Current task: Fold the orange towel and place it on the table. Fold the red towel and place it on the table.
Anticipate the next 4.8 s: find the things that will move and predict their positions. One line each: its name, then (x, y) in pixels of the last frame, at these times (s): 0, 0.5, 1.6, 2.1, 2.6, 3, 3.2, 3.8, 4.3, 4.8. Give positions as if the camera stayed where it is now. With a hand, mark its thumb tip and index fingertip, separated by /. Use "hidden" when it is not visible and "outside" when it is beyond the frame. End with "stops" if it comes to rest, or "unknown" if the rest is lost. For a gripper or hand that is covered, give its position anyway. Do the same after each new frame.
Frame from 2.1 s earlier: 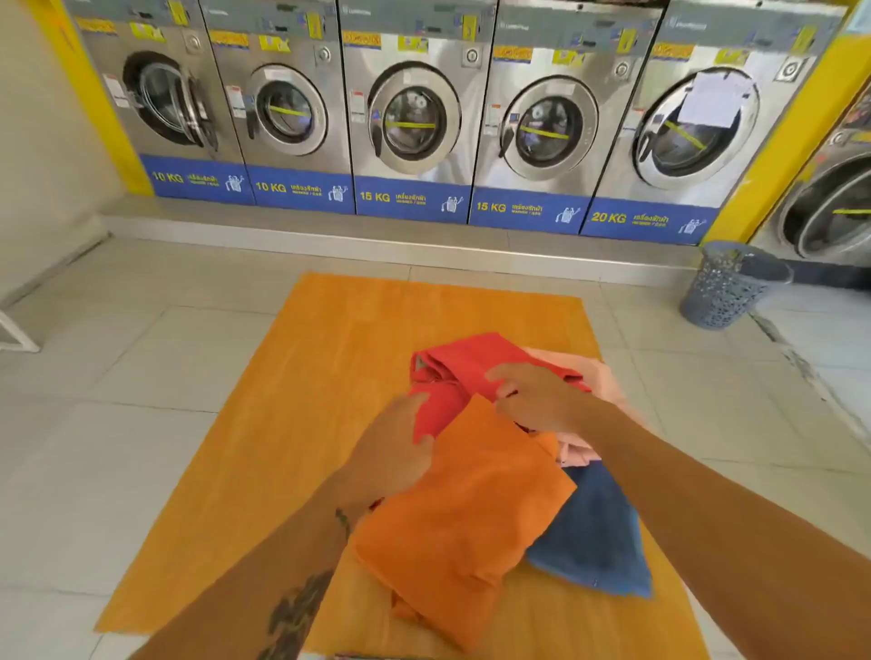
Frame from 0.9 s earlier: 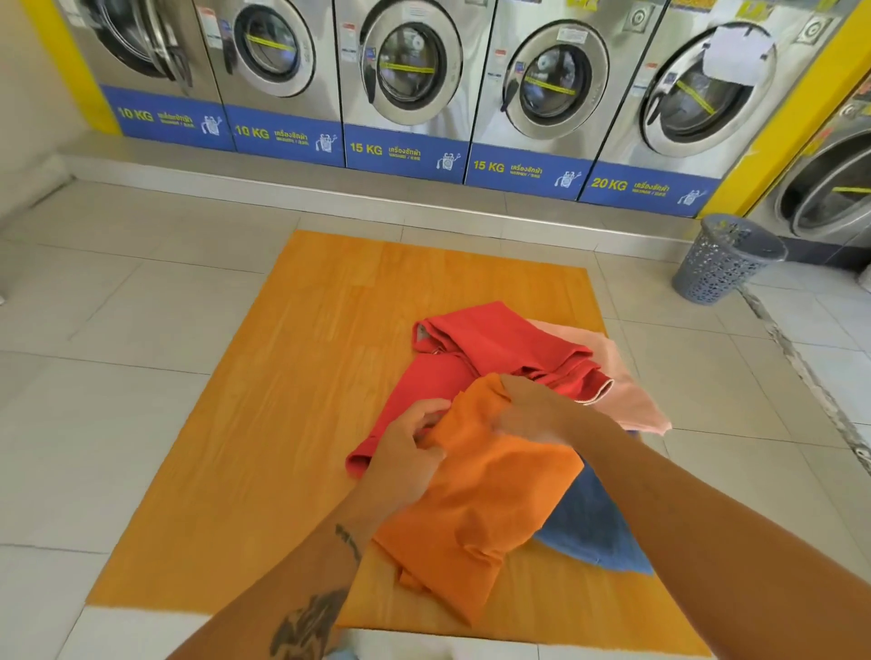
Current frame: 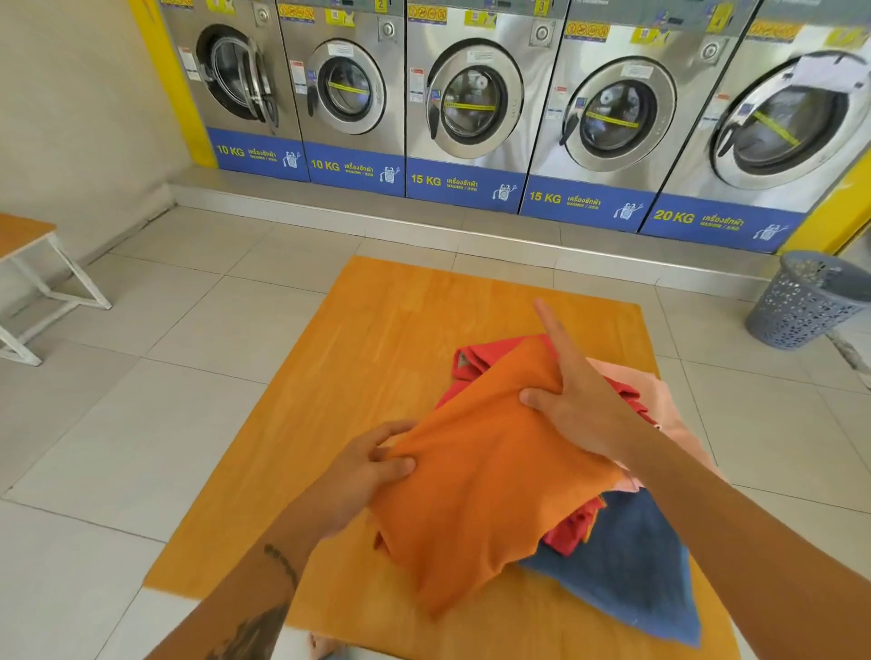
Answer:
orange cloth: (483, 474) (362, 359) (399, 289) stops
red cloth with white trim: (493, 358) (493, 358) (493, 358) (519, 352) (562, 376) (560, 373) (546, 338) (360, 341) (348, 357) (362, 354)
left hand: (419, 463)/(425, 427) (315, 318)/(334, 306) (385, 292)/(390, 274) (455, 369)/(475, 335) (502, 343)/(507, 329) (512, 349)/(531, 318) (506, 322)/(525, 282) (312, 328)/(334, 302) (319, 396)/(327, 347) (322, 377)/(337, 337)
right hand: (521, 393)/(535, 300) (431, 331)/(411, 327) (428, 308)/(443, 285) (567, 390)/(587, 375) (593, 398)/(592, 362) (609, 391)/(580, 362) (611, 357)/(576, 332) (436, 317)/(404, 314) (380, 413)/(380, 375) (397, 401)/(407, 362)

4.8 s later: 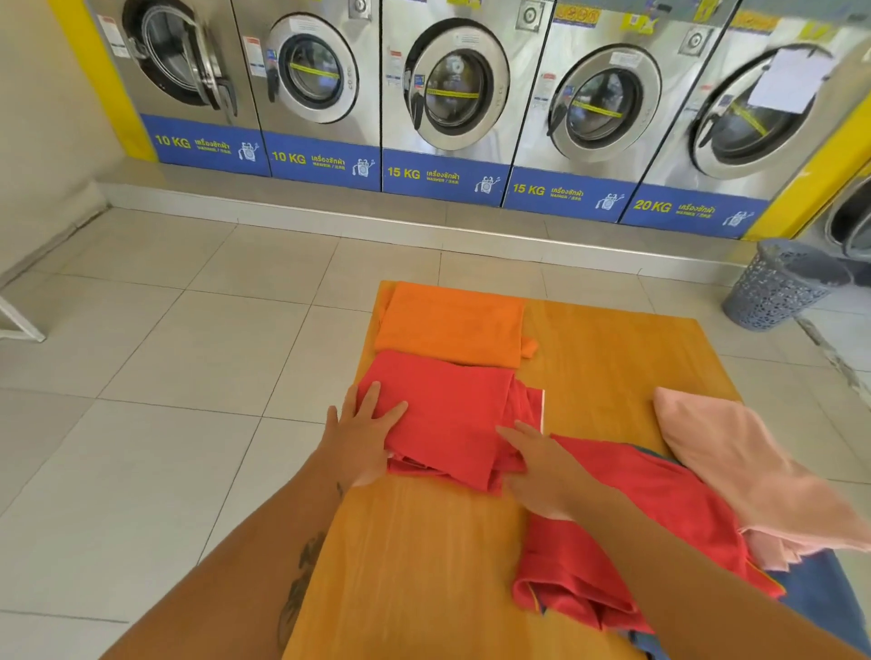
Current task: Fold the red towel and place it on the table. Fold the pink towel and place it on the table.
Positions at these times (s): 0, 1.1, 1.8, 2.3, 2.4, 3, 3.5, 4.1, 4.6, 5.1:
red cloth with yellow trim: (633, 531) (663, 556) (553, 609) (417, 616) (417, 617) (429, 598) stops
pink cloth: (749, 469) (749, 469) (749, 469) (749, 469) (749, 469) (749, 469) (731, 469) (720, 471) (665, 499) (691, 501)
left hand: (394, 449)/(403, 395) (598, 519)/(605, 467) (453, 571)/(491, 502) (333, 602)/(334, 526) (359, 599)/(349, 525) (438, 551)/(441, 501) (818, 544)/(817, 548) (721, 500)/(744, 488) (656, 524)/(659, 488) (721, 525)/(698, 458)
right hand: (508, 480)/(500, 423) (684, 521)/(664, 458) (600, 547)/(568, 485) (496, 552)/(465, 505) (474, 576)/(449, 523) (610, 545)/(587, 491) (842, 508)/(831, 471) (850, 511)/(822, 469) (737, 461)/(711, 425) (737, 455)/(706, 412)

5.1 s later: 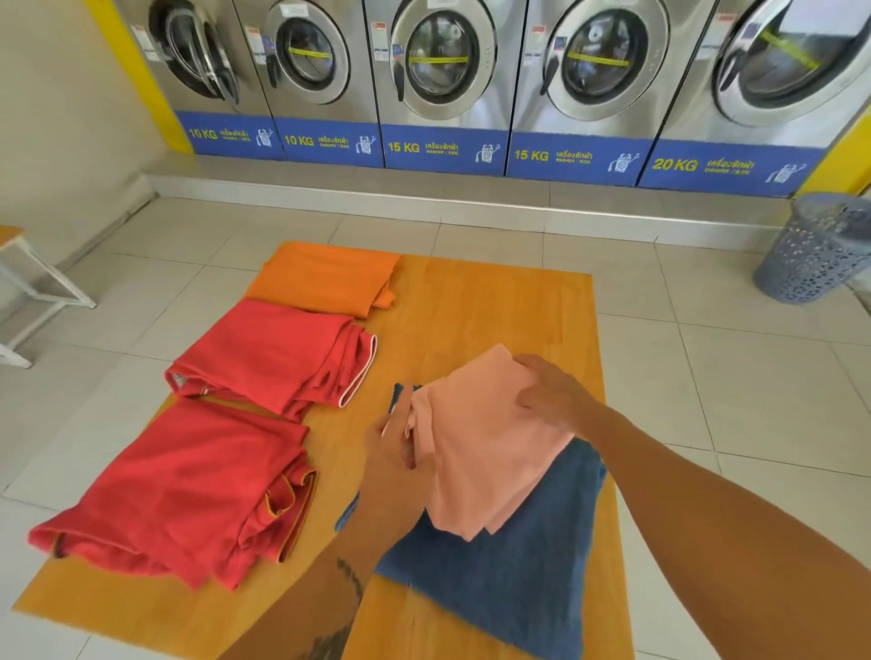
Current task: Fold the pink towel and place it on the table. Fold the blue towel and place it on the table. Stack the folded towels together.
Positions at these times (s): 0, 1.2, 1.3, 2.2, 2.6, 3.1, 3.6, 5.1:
pink cloth: (487, 442) (156, 490) (166, 515) (151, 506) stops
blue denim cloth: (504, 551) (504, 551) (504, 551) (504, 551) (478, 512) (493, 485) (505, 318) (495, 314)
left hand: (430, 447)/(422, 386) (76, 435)/(115, 419) (96, 462)/(134, 447) (219, 445)/(240, 426) (415, 488)/(409, 437) (434, 459)/(430, 406) (455, 308)/(447, 273) (160, 332)/(169, 318)
right hand: (521, 397)/(512, 357) (194, 505)/(196, 473) (198, 537)/(209, 500) (364, 492)/(364, 453) (534, 526)/(566, 478) (539, 485)/(546, 429) (548, 319)/(548, 281) (317, 358)/(349, 336)

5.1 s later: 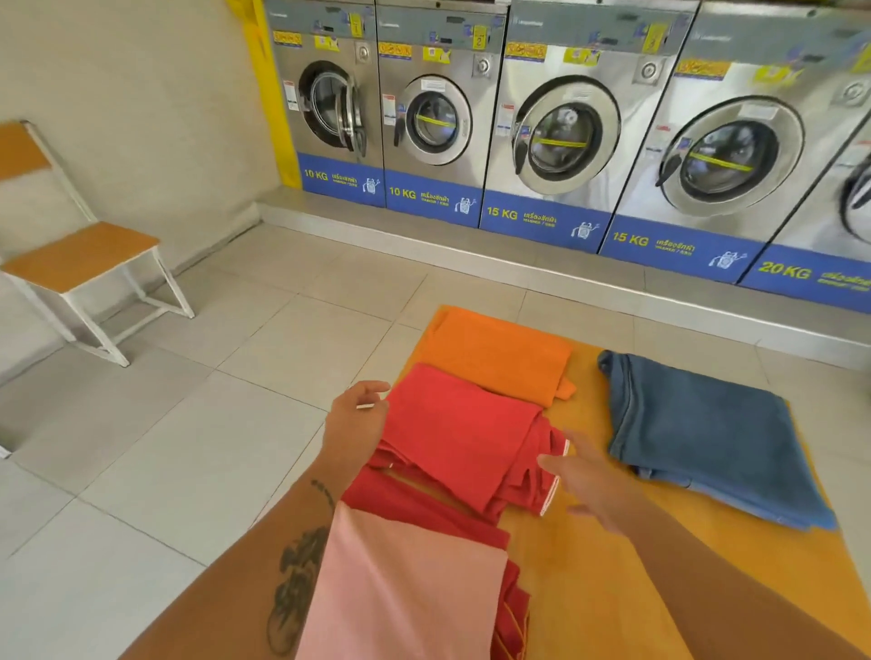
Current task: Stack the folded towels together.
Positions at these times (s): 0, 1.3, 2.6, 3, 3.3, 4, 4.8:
red cloth with white trim: (465, 435) (500, 320) (453, 358) stops
pink cloth: (406, 592) hidden (371, 629) (366, 619) (401, 586) (412, 554) (515, 333)
left hand: (382, 401)/(391, 387) (457, 314)/(469, 287) (329, 521)/(350, 493) (331, 522)/(355, 484) (355, 488)/(366, 435) (373, 478)/(400, 454) (468, 296)/(486, 277)
right hand: (539, 460)/(558, 435) (543, 345)/(551, 313) (470, 549)/(468, 522) (452, 597)/(456, 582) (499, 565)/(519, 516) (498, 572)/(480, 516) (571, 340)/(561, 309)

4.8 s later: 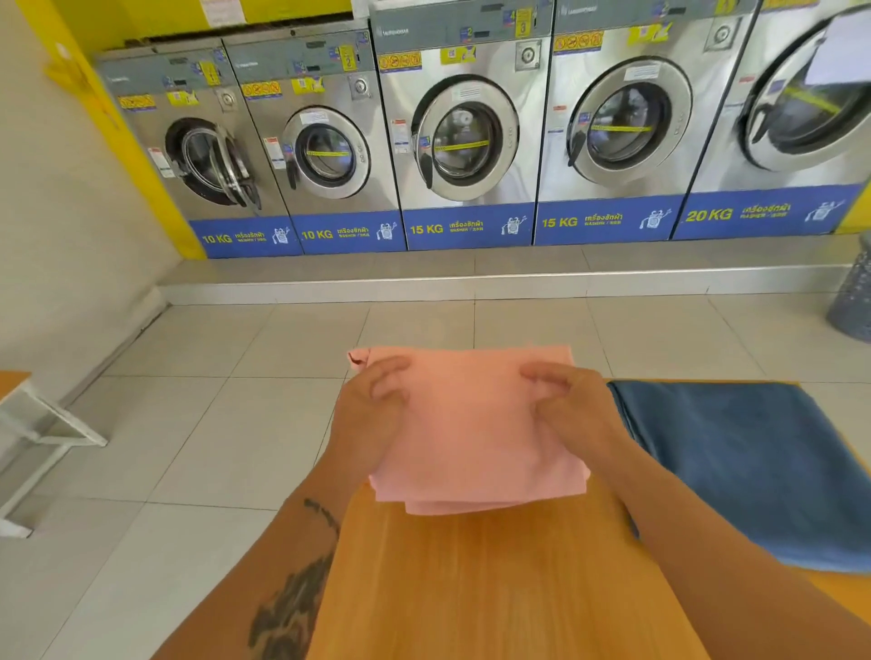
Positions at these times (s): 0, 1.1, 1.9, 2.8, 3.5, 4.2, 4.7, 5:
red cloth with yellow trim: hidden outside outside outside (468, 413) (471, 415) (466, 413) (466, 421)
pink cloth: (472, 426) (519, 470) stops
left hand: (396, 392)/(413, 359) outside/(360, 643) outside/(378, 626) (376, 658)/(396, 594) (409, 396)/(419, 367) (444, 390)/(445, 362) (441, 391)/(442, 364) (443, 379)/(450, 356)
right hand: (547, 408)/(522, 369) outside outside/(619, 619) outside/(513, 612) (532, 408)/(526, 369) (530, 377)/(545, 370) (539, 393)/(576, 371) (481, 373)/(484, 357)

